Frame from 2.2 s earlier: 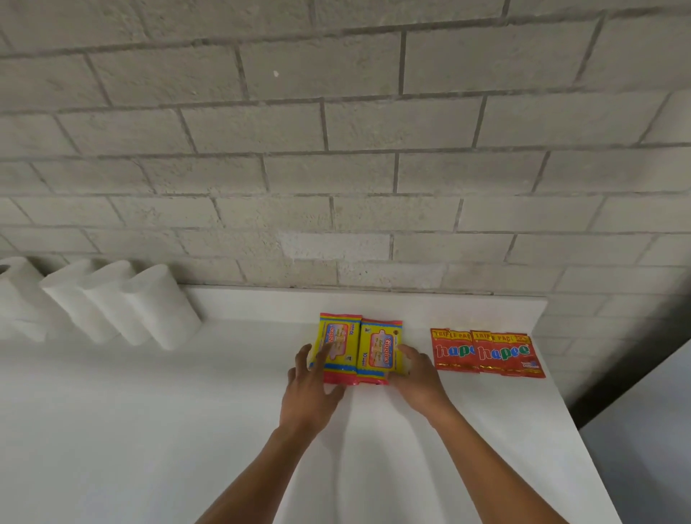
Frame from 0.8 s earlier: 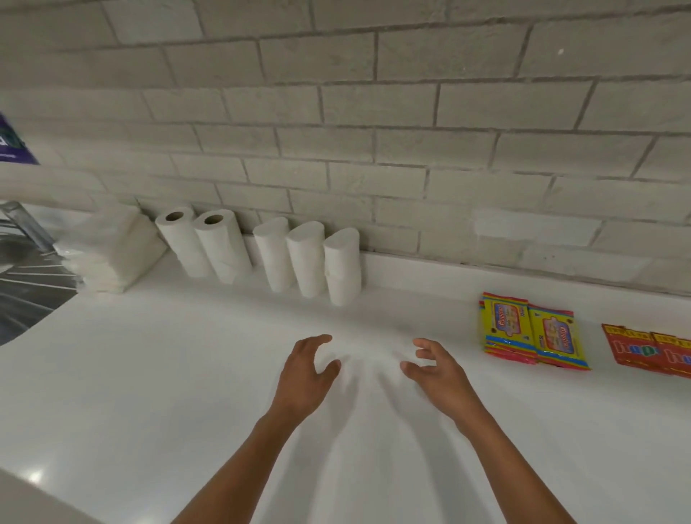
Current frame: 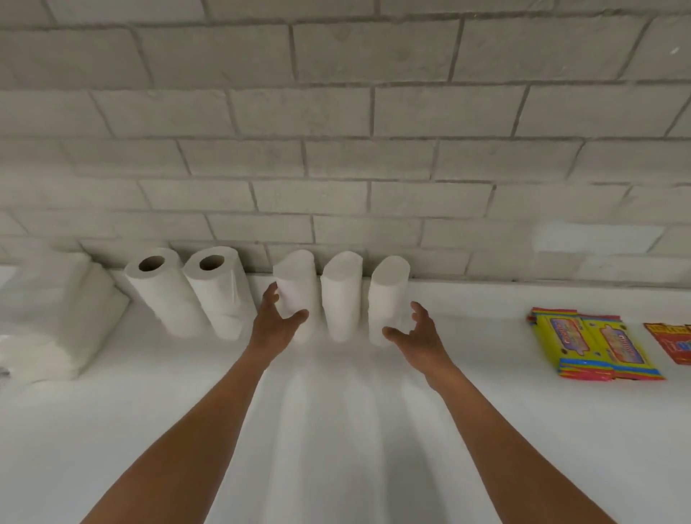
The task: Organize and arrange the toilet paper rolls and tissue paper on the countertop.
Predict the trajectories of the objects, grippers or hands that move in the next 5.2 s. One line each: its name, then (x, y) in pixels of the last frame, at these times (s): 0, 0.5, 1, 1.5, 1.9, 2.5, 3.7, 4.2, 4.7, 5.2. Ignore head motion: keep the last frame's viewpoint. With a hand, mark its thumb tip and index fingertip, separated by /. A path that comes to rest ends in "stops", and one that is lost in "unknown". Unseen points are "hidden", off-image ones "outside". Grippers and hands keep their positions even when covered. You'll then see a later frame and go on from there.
three slim white tissue rolls: (342, 296) (355, 294) (397, 297) (437, 297) (446, 296) (442, 294) (447, 295) stops
left hand: (308, 311)/(275, 283) (337, 305)/(318, 283) (385, 322)/(364, 285) (431, 321)/(403, 284) (432, 304)/(410, 282) (431, 306)/(396, 295) (435, 315)/(403, 289) (459, 317)/(403, 295) (432, 302)/(407, 285) (438, 316)/(412, 289)
right hand: (384, 327)/(414, 300) (367, 317)/(394, 290) (411, 324)/(427, 294) (459, 323)/(465, 293) (465, 309)/(477, 285) (457, 315)/(485, 281) (463, 312)/(473, 282) (463, 312)/(484, 286) (457, 317)/(481, 292) (462, 312)/(482, 292)

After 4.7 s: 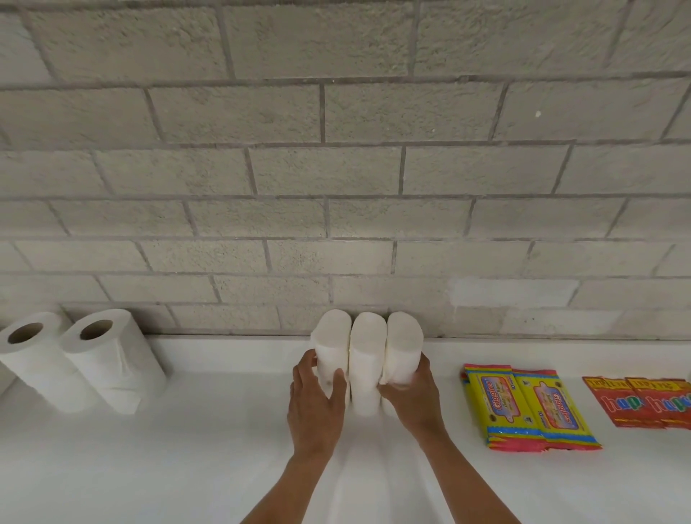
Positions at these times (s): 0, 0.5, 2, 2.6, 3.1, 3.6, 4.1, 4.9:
three slim white tissue rolls: (367, 358) (369, 357) (389, 362) stops
pair of white paper rolls with cardboard cores: (82, 360) (82, 360) (82, 360) (82, 360) (74, 362) (119, 358) (193, 359) (226, 356)
left hand: (340, 370)/(314, 350) (351, 385)/(322, 353) (257, 462)/(243, 417) (43, 444)/(34, 418) (44, 390)/(24, 346) (95, 378)/(82, 342) (173, 382)/(158, 342) (208, 380)/(186, 342)
right hand: (373, 385)/(403, 352) (377, 378)/(404, 353) (334, 471)/(353, 422) (126, 438)/(171, 396) (89, 395)/(155, 350) (111, 392)/(157, 346) (198, 393)/(219, 353) (229, 390)/(263, 344)

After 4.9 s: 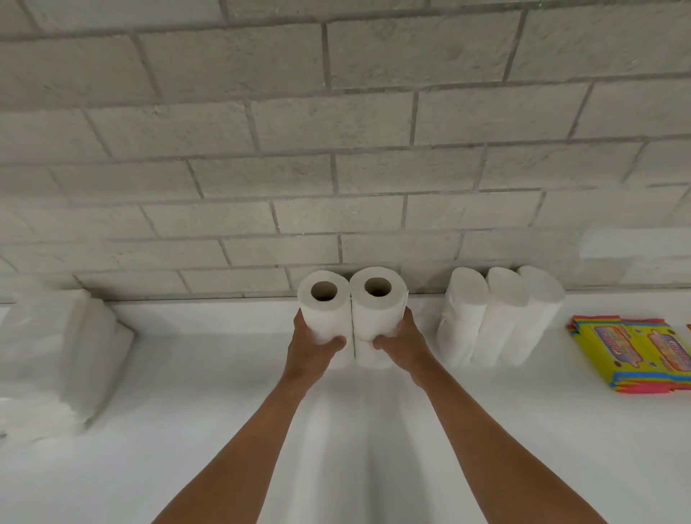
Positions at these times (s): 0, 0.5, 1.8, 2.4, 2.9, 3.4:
stack of plastic-wrapped tissue packs: (59, 363) (59, 363) (70, 361) (100, 359) (188, 356) (218, 356)
left hand: (347, 338)/(318, 303) (315, 371)/(281, 338) outside/(19, 342) (16, 353)/(72, 357) (118, 348)/(159, 353) (160, 341)/(194, 350)
right hand: (368, 347)/(384, 303) (372, 373)/(400, 344) (52, 346)/(108, 341) (89, 346)/(81, 359) (185, 350)/(177, 358) (219, 346)/(214, 351)

